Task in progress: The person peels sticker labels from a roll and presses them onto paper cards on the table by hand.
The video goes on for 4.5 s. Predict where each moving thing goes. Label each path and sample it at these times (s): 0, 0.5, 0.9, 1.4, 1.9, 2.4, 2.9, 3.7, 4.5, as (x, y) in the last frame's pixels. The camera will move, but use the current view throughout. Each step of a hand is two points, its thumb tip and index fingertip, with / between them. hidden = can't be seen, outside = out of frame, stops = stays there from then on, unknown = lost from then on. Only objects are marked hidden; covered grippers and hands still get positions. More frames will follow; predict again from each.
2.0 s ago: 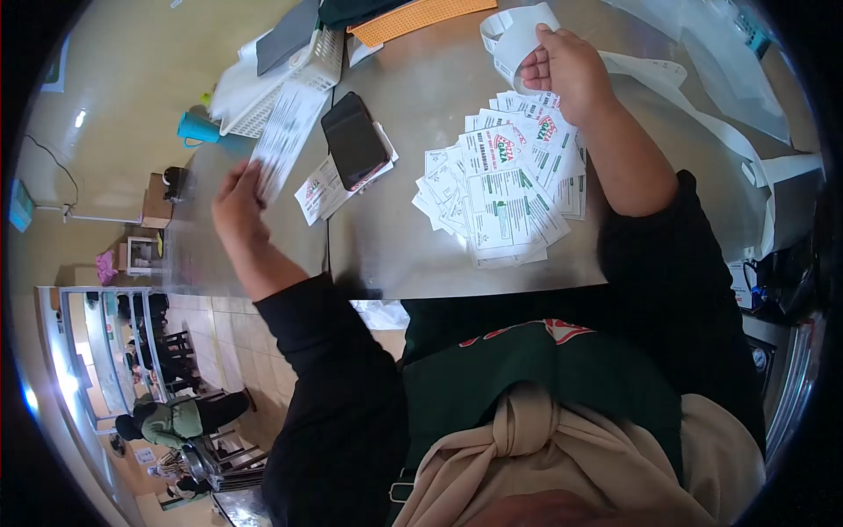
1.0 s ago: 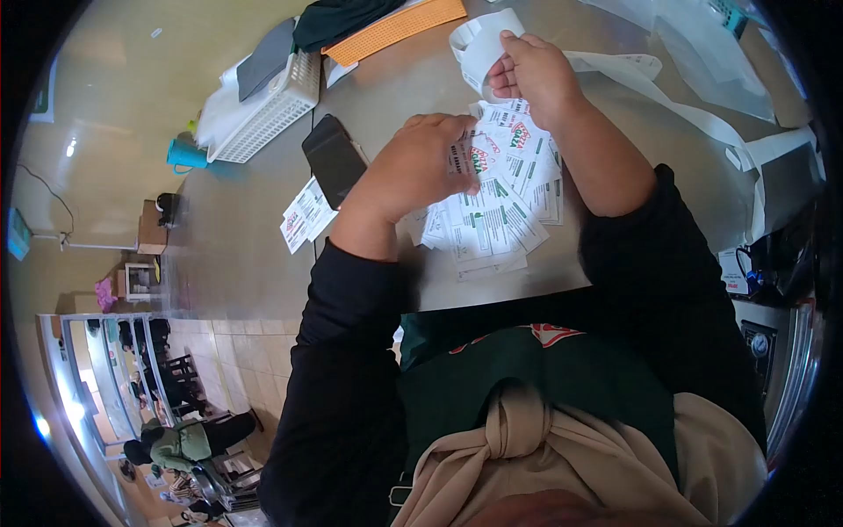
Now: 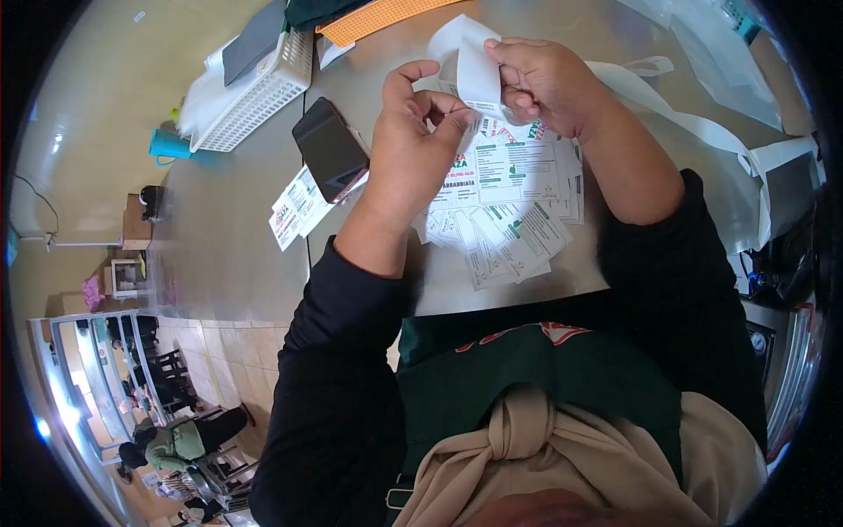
white sticker label strip: (474, 66) (455, 69) (455, 59) (455, 56) (472, 64) (472, 62) (472, 63) (477, 56) (465, 69)
printed pizza card: (493, 171) (493, 171) (493, 171) (493, 171) (493, 171) (493, 171) (493, 171) (485, 167) (304, 202)
small white printed sticker: hidden (472, 95) (477, 87) (479, 93) (500, 170) (501, 190) (501, 192) hidden hidden
left hand: (466, 116)/(438, 73) (458, 102)/(440, 73) (466, 102)/(452, 81) (460, 98)/(449, 91) (478, 173)/(480, 171) (491, 183)/(482, 176) (480, 198)/(470, 153) (450, 162)/(436, 151) (277, 205)/(276, 203)
right hand: (488, 45)/(479, 66) (472, 57)/(481, 92) (475, 60)/(488, 89) (473, 62)/(490, 88) (481, 51)/(495, 79) (483, 52)/(496, 80) (485, 52)/(492, 82) (481, 49)/(488, 78) (468, 65)/(474, 92)

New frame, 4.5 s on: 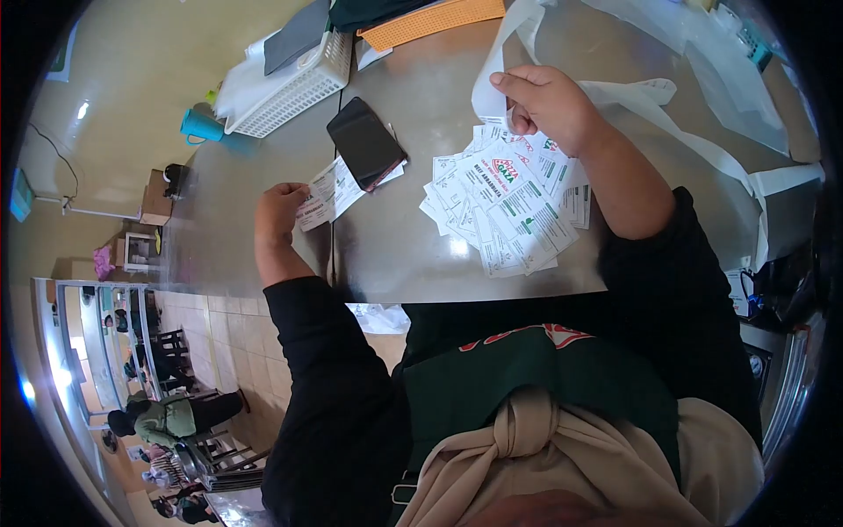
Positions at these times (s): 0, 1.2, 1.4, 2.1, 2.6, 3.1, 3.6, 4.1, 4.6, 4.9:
white sticker label strip: (491, 82) (498, 77) (495, 84) (491, 91) (491, 92) (495, 89) (508, 82) (514, 73) (510, 76) (495, 82)
printed pizza card: (519, 202) (519, 202) (519, 202) (519, 202) (519, 202) (519, 202) (520, 202) (308, 158) (338, 189) (340, 189)
small white printed sticker: hidden (495, 136) (502, 194) (514, 223) (510, 226) (510, 226) hidden hidden hidden hidden
left hand: (306, 190)/(305, 189) (488, 140)/(485, 131) (479, 191)/(490, 188) (496, 206)/(511, 209) (503, 212)/(507, 208) (485, 198)/(503, 165) (474, 213)/(498, 163) (272, 181)/(272, 179) (308, 192)/(307, 191) (397, 113)/(389, 97)
right hand: (495, 79)/(498, 103) (504, 69)/(503, 88) (501, 72)/(498, 91) (495, 78)/(491, 97) (496, 79)/(491, 95) (499, 72)/(495, 88) (513, 61)/(511, 81) (519, 53)/(529, 82) (517, 58)/(518, 82) (504, 70)/(499, 92)

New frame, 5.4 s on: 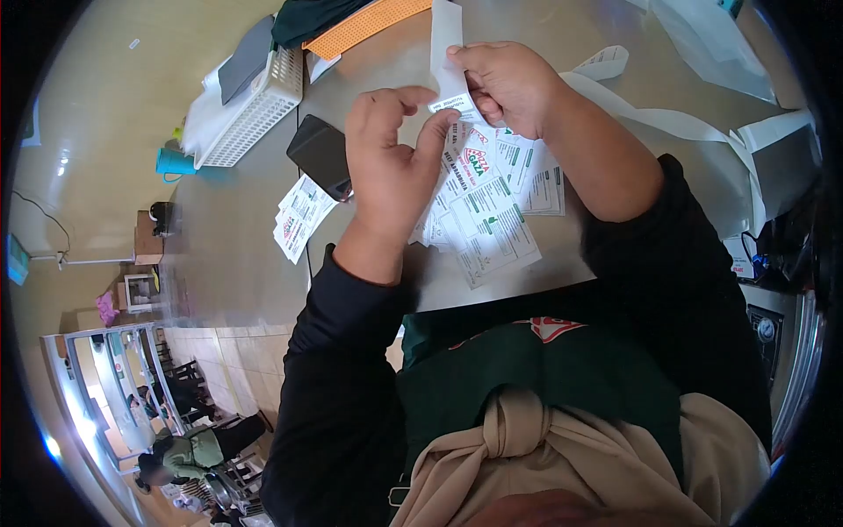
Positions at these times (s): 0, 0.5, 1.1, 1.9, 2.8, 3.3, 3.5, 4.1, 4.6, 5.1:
white sticker label strip: (448, 66) (454, 62) (449, 74) (448, 74) (454, 66) (458, 60) (443, 71) (428, 97) (426, 85) (421, 85)
printed pizza card: (461, 174) (461, 174) (461, 174) (461, 174) (470, 176) (469, 189) (393, 158) (295, 217) (298, 215) (303, 211)
small white printed sticker: (448, 104) (428, 170) (473, 213) (467, 210) hidden hidden hidden hidden hidden hidden
left hand: (444, 119)/(428, 99) (419, 163)/(418, 158) (457, 201)/(469, 202) (449, 201)/(465, 203) (471, 213)/(458, 132) (415, 151)/(413, 148) (329, 151)/(335, 147) (265, 230)/(270, 234) (355, 155)/(343, 131) (415, 108)/(418, 113)
right hand: (451, 51)/(453, 75) (473, 33)/(462, 62) (459, 44)/(457, 73) (460, 41)/(457, 60) (471, 29)/(466, 53) (472, 26)/(467, 49) (457, 45)/(456, 70) (431, 86)/(440, 112) (436, 70)/(436, 100) (424, 59)/(439, 104)

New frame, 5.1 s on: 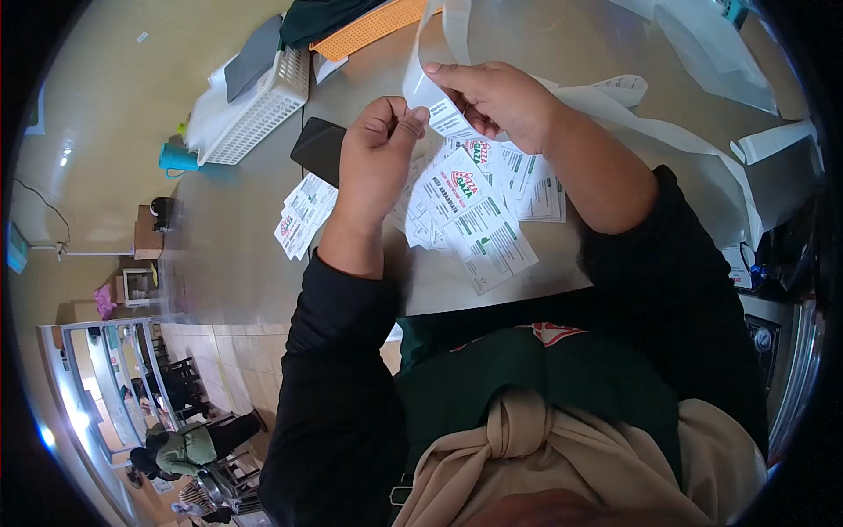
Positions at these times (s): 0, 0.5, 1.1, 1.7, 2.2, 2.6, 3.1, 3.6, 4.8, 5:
white sticker label strip: (428, 90) (434, 76) (428, 74) (421, 73) (425, 74) (443, 74) stops
small white printed sticker: (441, 111) (437, 105) (432, 104) (433, 104) (436, 104) (395, 161) (461, 232) (460, 239) (463, 247) hidden
left hand: (421, 112)/(424, 117) (430, 118)/(404, 103) (429, 117)/(409, 101) (430, 119)/(409, 105) (432, 118)/(413, 106) (422, 165)/(425, 159) (444, 216)/(455, 216) (448, 221)/(460, 220) (447, 231)/(484, 159) (440, 228)/(473, 158)
right hand: (431, 63)/(445, 109) (438, 83)/(451, 104) (434, 80)/(451, 100) (437, 80)/(449, 103) (439, 83)/(449, 103) (446, 64)/(461, 86) (443, 75)/(447, 94) (445, 75)/(449, 95) (444, 68)/(446, 88) (445, 67)/(446, 87)

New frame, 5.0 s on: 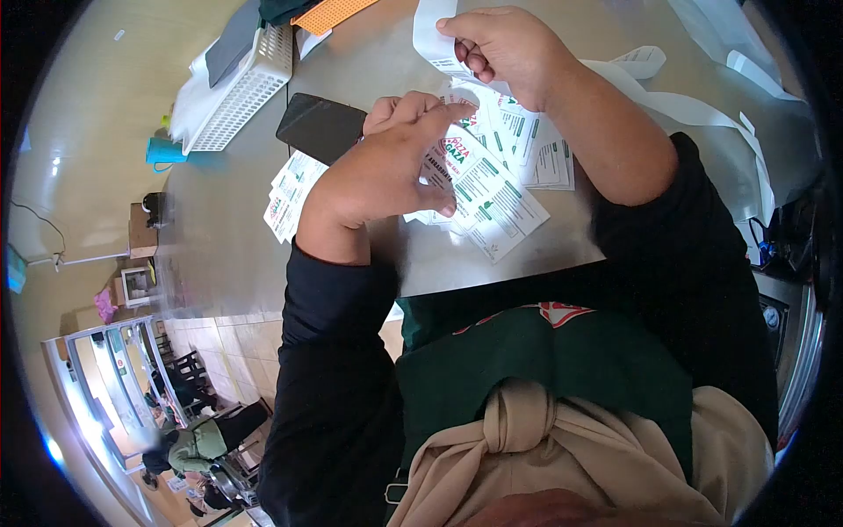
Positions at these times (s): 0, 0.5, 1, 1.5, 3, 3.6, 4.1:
white sticker label strip: (432, 36) (439, 25) (437, 28) (435, 26) outside (440, 12) outside
printed pizza card: (482, 192) (304, 114) (294, 191) (279, 214) stops
left hand: (438, 200)/(472, 122) (261, 141)/(265, 126) (264, 200)/(268, 203) (270, 153)/(249, 162) (462, 155)/(443, 65) (452, 75)/(425, 56) (441, 65)/(422, 42)
right hand: (436, 27)/(439, 49) (444, 20)/(448, 41) (441, 22)/(458, 46) (440, 28)/(448, 48) (479, 0)/(484, 19) (451, 11)/(448, 33) (455, 14)/(454, 36)

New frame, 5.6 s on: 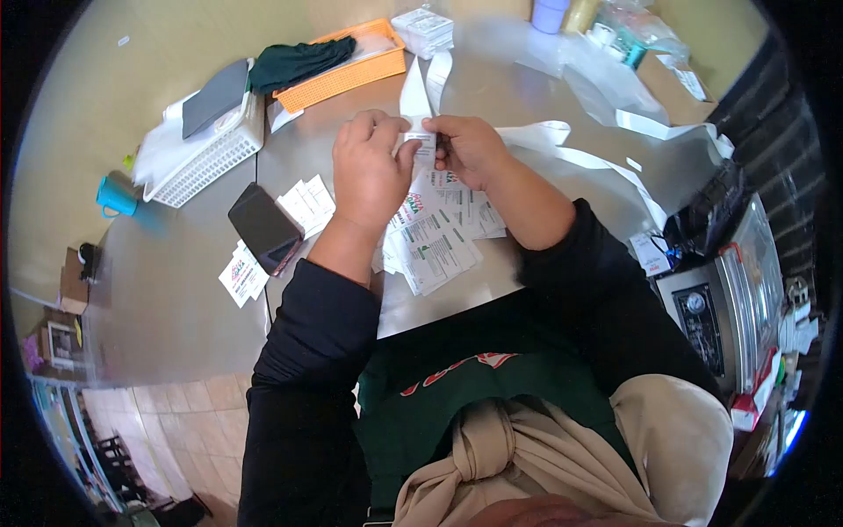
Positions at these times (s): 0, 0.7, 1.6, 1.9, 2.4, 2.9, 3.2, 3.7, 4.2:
white sticker label strip: (416, 100) (488, 137) (526, 155) (530, 155) (526, 150) (524, 152) (516, 148) (517, 187) (494, 191)
small white printed sticker: (420, 138) hidden hidden hidden hidden hidden hidden (429, 216) (409, 216)
left hand: (412, 146)/(405, 129) (483, 208)/(482, 186) (487, 211)/(490, 198) (479, 208)/(485, 199) (475, 208)/(483, 198) (477, 210)/(483, 197) (475, 205)/(478, 195) (411, 208)/(412, 204) (397, 212)/(394, 208)
right hand: (424, 121)/(430, 134) (478, 169)/(470, 183) (497, 176)/(488, 183) (498, 184)/(486, 200) (493, 186)/(481, 192) (495, 187)/(482, 194) (491, 180)/(478, 183) (504, 216)/(493, 228) (488, 234)/(489, 238)

